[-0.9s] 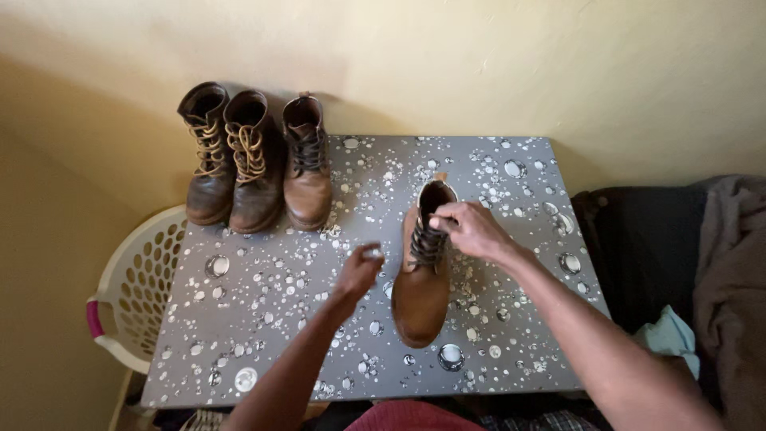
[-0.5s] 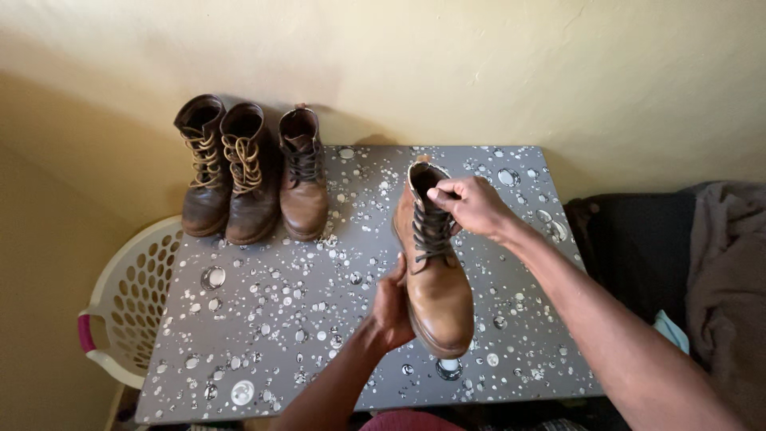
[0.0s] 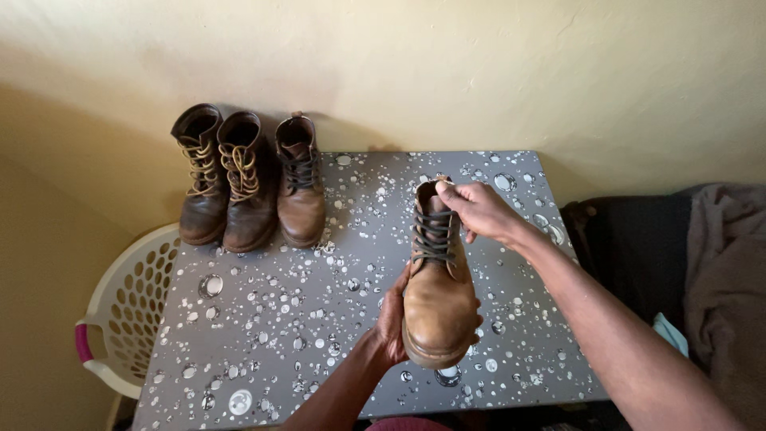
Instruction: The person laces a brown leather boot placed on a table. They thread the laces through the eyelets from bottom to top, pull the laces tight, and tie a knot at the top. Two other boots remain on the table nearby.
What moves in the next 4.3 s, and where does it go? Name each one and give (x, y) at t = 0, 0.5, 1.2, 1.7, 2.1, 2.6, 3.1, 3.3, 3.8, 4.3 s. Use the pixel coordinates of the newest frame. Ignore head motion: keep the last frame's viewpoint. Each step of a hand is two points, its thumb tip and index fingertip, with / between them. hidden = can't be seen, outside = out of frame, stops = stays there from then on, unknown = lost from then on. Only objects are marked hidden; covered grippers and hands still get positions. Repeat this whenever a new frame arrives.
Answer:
light brown leather boot with dark laces: (438, 273) (438, 271) (452, 228) (455, 187) (447, 177) stops
light brown leather boot with dark laces: (300, 183) (300, 183) (300, 183) (300, 183) (300, 183) (306, 190) (389, 269) (423, 291) (437, 296) (437, 300)
left hand: (411, 261)/(469, 282) (410, 256)/(465, 278) (388, 235)/(391, 226) (356, 242)/(370, 230) (323, 166)/(318, 133) (309, 158)/(310, 144) (395, 241)/(405, 218) (424, 269)/(434, 239) (438, 276)/(445, 244) (444, 270)/(442, 265)
right hand: (437, 191)/(441, 211) (434, 204)/(437, 208) (468, 199)/(469, 193) (465, 159)/(466, 152) (457, 152)/(452, 130) (504, 232)/(504, 211) (483, 263)/(478, 246) (473, 271)/(461, 249) (461, 266)/(462, 256) (472, 268)/(468, 268)

